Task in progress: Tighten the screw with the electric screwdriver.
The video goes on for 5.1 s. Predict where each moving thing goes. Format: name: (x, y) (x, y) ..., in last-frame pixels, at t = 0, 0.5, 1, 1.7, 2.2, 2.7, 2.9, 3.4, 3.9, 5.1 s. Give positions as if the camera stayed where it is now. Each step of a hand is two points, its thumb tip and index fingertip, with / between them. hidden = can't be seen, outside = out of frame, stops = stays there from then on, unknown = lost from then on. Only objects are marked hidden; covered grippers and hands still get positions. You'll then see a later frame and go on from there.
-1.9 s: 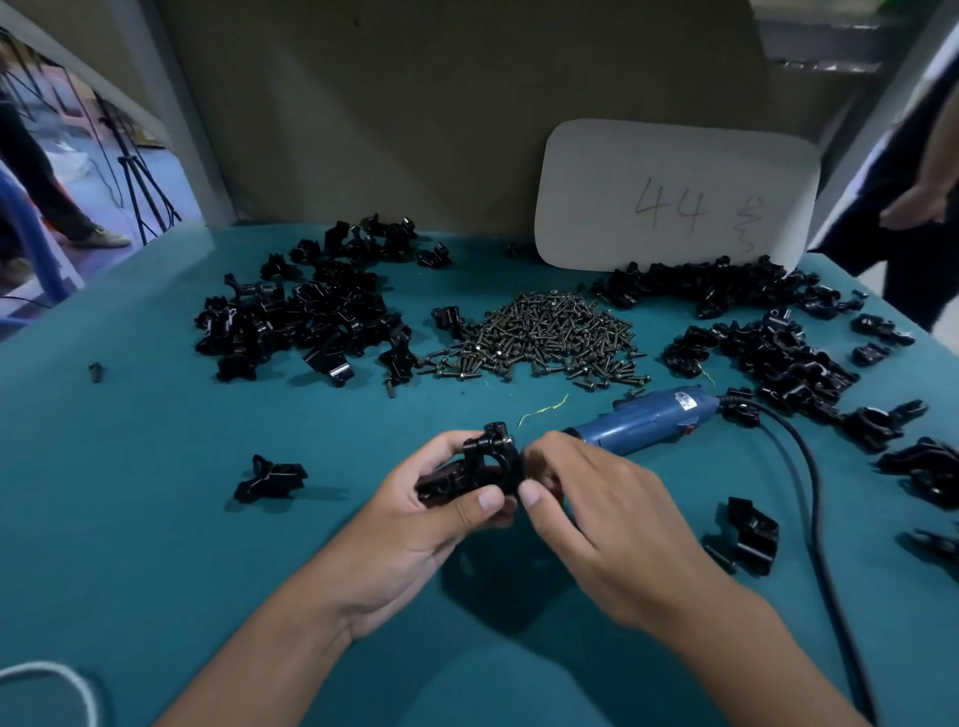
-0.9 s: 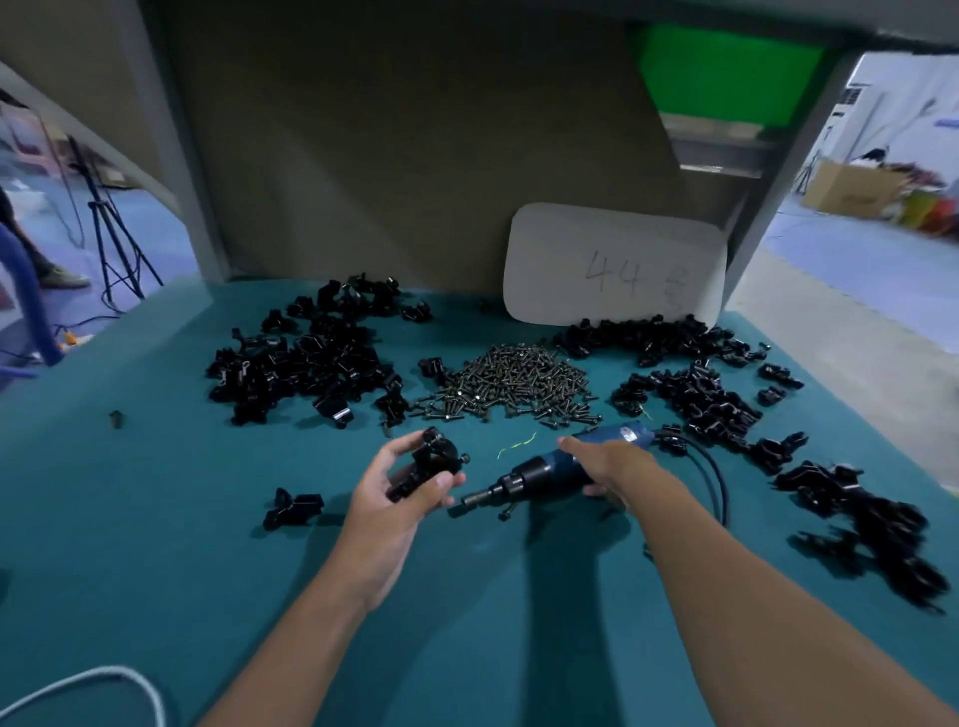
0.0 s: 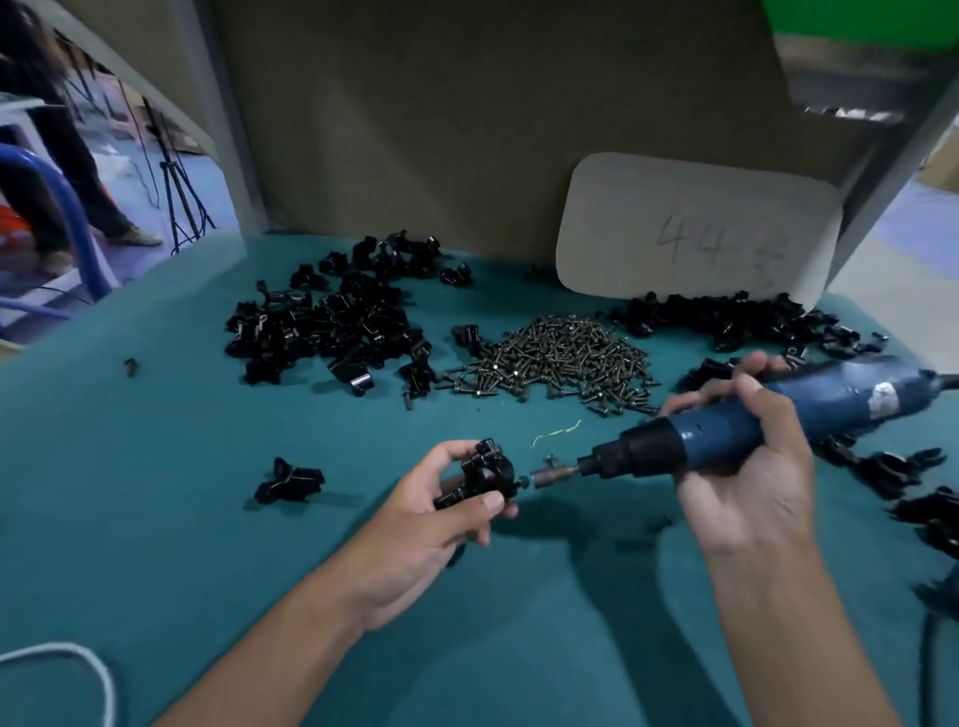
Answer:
blue electric screwdriver: (734, 429) (748, 433) (746, 435) (738, 436) (733, 436) (709, 430) (695, 430) (767, 445) (761, 454) (722, 456)
black plastic ring clamp with screws: (479, 475) (492, 489) (498, 504) (497, 502) (498, 495) (478, 534) (504, 585) (515, 658) (486, 489) (482, 502)
left hand: (502, 504)/(497, 457) (513, 521)/(514, 470) (520, 536)/(527, 492) (513, 534)/(524, 484) (507, 497)/(519, 482) (455, 483)/(466, 469) (462, 474)/(480, 471) outside/(555, 623) (487, 471)/(504, 472) (494, 493)/(500, 480)
right hand: (718, 377)/(759, 357) (719, 382)/(771, 361) (730, 373)/(786, 345) (723, 373)/(767, 363) (717, 372)/(765, 359) (662, 385)/(703, 369) (653, 386)/(687, 372) (767, 388)/(799, 382) (765, 392)/(784, 389) (725, 392)/(742, 392)

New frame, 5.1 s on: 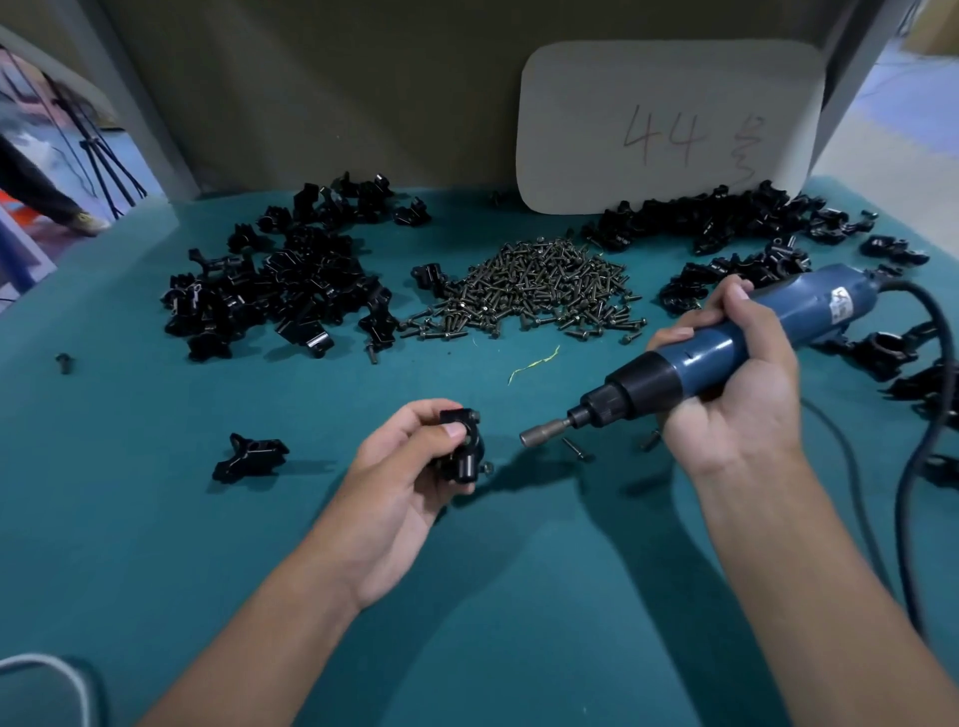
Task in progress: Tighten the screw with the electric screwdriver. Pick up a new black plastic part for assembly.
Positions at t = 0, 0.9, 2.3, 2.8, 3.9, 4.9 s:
blue electric screwdriver: (707, 357) (693, 352) (682, 351) (680, 350) (566, 386) (573, 390)
black plastic ring clamp with screws: (458, 445) (453, 447) (459, 459) (460, 458) (385, 393) outside
left hand: (463, 434)/(468, 419) (444, 427)/(475, 425) (451, 444)/(487, 433) (452, 444)/(489, 427) (373, 399)/(389, 373) (411, 413)/(427, 389)
right hand: (705, 286)/(724, 283) (687, 282)/(710, 272) (687, 266)/(713, 264) (681, 270)/(705, 264) (572, 325)/(576, 351) outside

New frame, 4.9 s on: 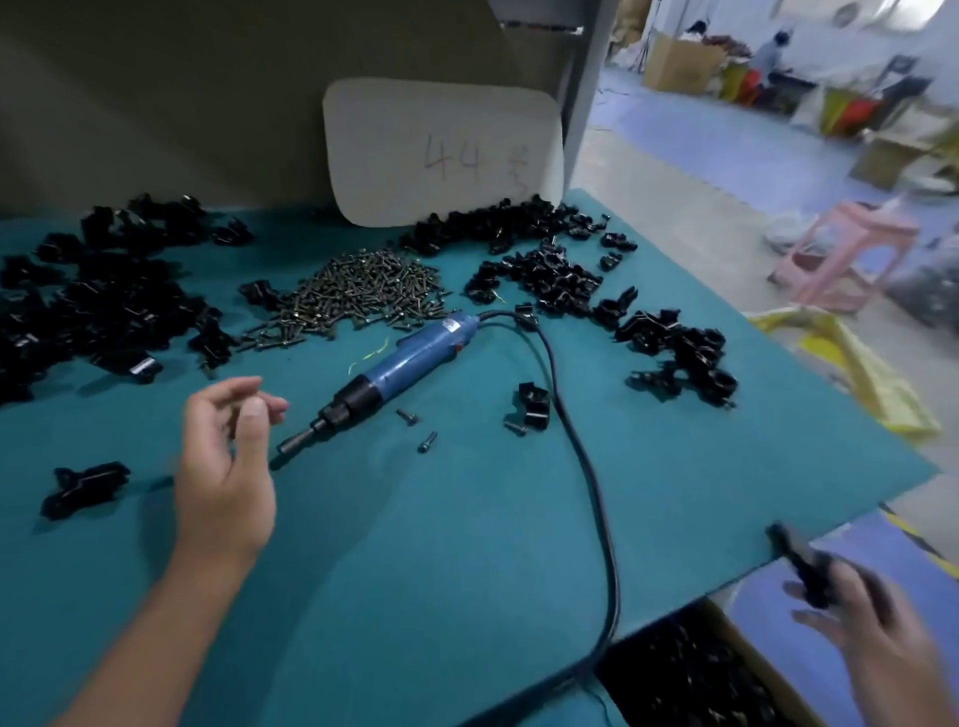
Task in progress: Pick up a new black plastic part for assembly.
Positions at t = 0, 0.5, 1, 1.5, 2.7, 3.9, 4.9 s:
black plastic clamp body: hidden hidden hidden (162, 344) (279, 399) (267, 385) (302, 405)
small black plastic clamp cap: hidden hidden hidden hidden (354, 364) (360, 376) (339, 388)

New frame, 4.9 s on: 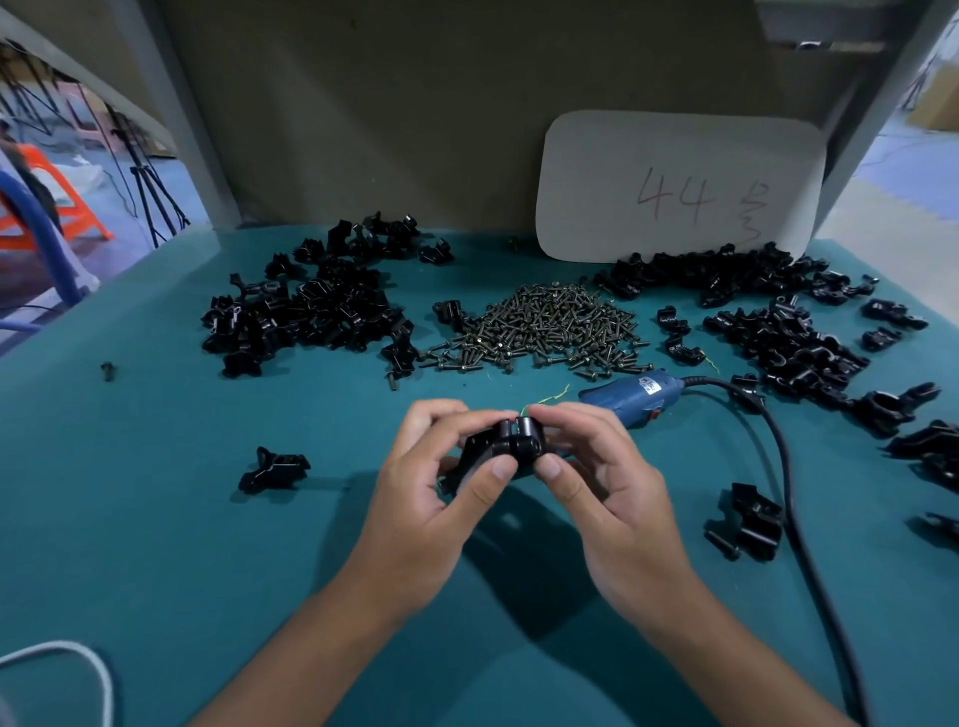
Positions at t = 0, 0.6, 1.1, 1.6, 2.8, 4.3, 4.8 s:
black plastic clamp body: (479, 453) (474, 461) (471, 463) (463, 461) (472, 464) (478, 473) (472, 460)
small black plastic clamp cap: (524, 444) (515, 448) (513, 450) (506, 447) (536, 454) (523, 461) (515, 446)
left hand: (504, 447)/(509, 415) (506, 459)/(512, 418) (510, 452)/(507, 417) (498, 454)/(501, 421) (511, 461)/(504, 417) stops
right hand: (542, 445)/(532, 404) (526, 459)/(519, 417) (524, 467)/(518, 424) (515, 470)/(525, 427) (544, 433)/(512, 453) (537, 464)/(537, 463) (523, 470)/(524, 427)

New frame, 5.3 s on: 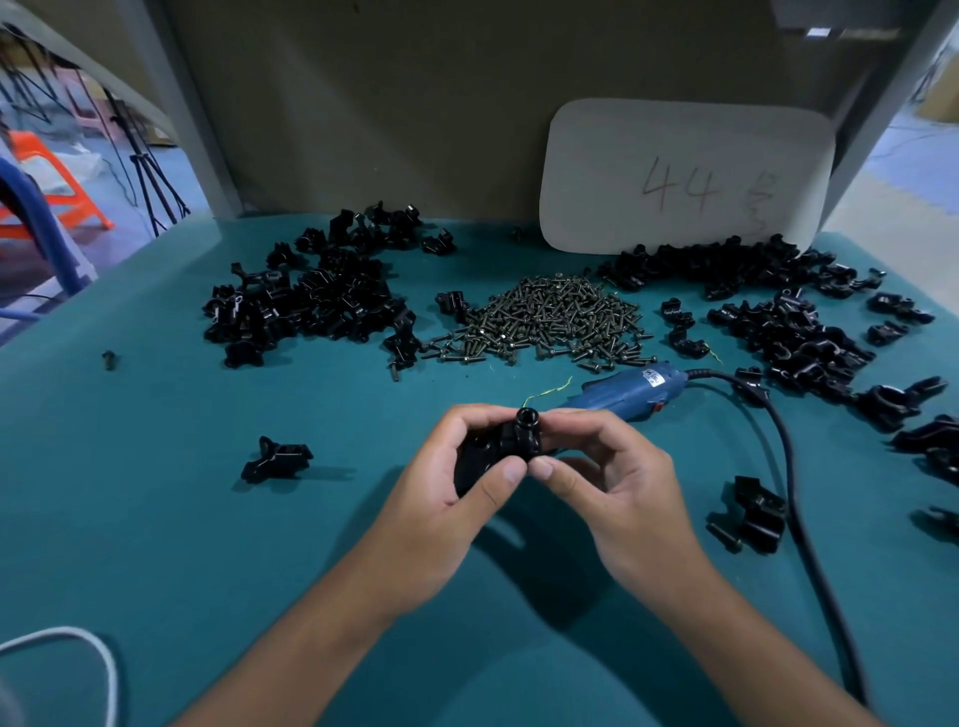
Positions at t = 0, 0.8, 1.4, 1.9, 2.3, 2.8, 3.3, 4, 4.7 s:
black plastic clamp body: (481, 454) (480, 455) (479, 454) (463, 438) (455, 431) (457, 432) (461, 435) (477, 444) (484, 451)
small black plastic clamp cap: (526, 435) (525, 438) (523, 441) (503, 423) (491, 414) (493, 416) (496, 418) (518, 432) (523, 435)
small metal screw: hidden hidden hidden hidden hidden hidden (552, 374) (534, 443) (538, 447)
left hand: (518, 456)/(522, 415) (520, 455)/(518, 420) (524, 451)/(517, 419) (503, 440)/(496, 409) (492, 431)/(486, 402) (494, 431)/(485, 404) (498, 434)/(491, 407) (519, 448)/(511, 417) (526, 447)/(518, 415)
right hand: (529, 460)/(538, 418) (527, 463)/(536, 425) (530, 467)/(534, 432) (547, 335)/(549, 340) (541, 346)/(555, 332) (556, 348)/(549, 334) (557, 379)/(560, 385) (549, 444)/(542, 437) (543, 451)/(546, 446)

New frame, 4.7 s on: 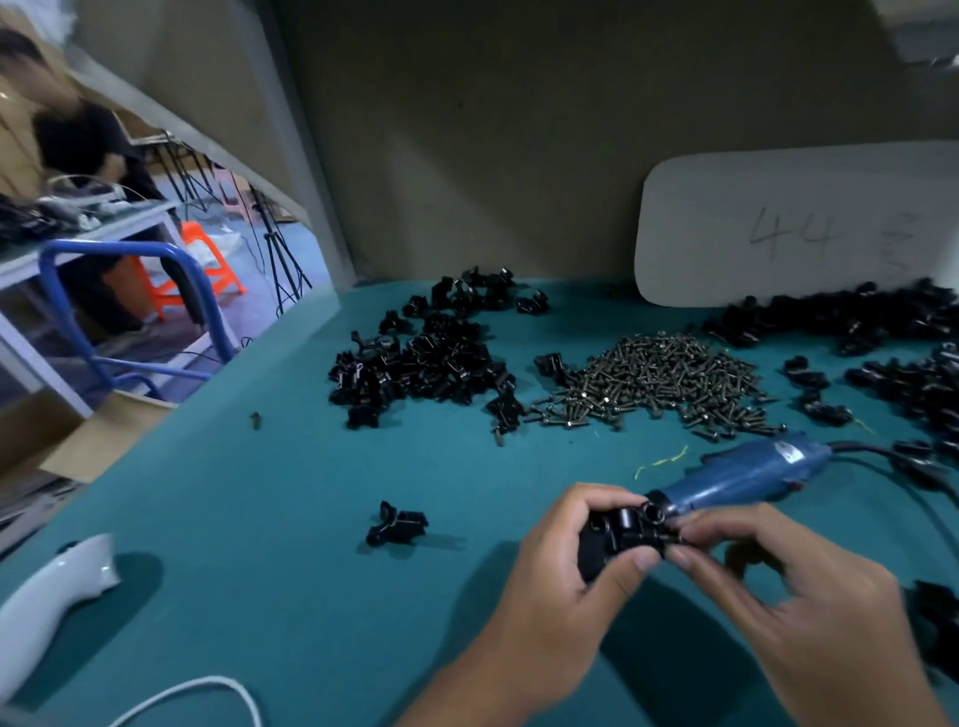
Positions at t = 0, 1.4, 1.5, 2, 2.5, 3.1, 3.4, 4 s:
black plastic clamp body: (610, 538) (616, 542) (616, 541) (616, 542) (619, 543) (629, 555) stops
small black plastic clamp cap: (653, 523) (659, 531) (658, 531) (658, 530) (659, 532) (670, 549) stops
left hand: (658, 538)/(645, 500) (666, 551)/(653, 503) (670, 551)/(654, 507) (663, 553)/(652, 506) (662, 553)/(654, 510) (672, 565)/(661, 524) stops
right hand: (681, 547)/(680, 538) (687, 547)/(680, 538) (685, 553)/(675, 542) (674, 541)/(681, 535) (683, 548)/(677, 563) (708, 558)/(703, 597) (696, 566)/(690, 582) (690, 569)/(689, 565)

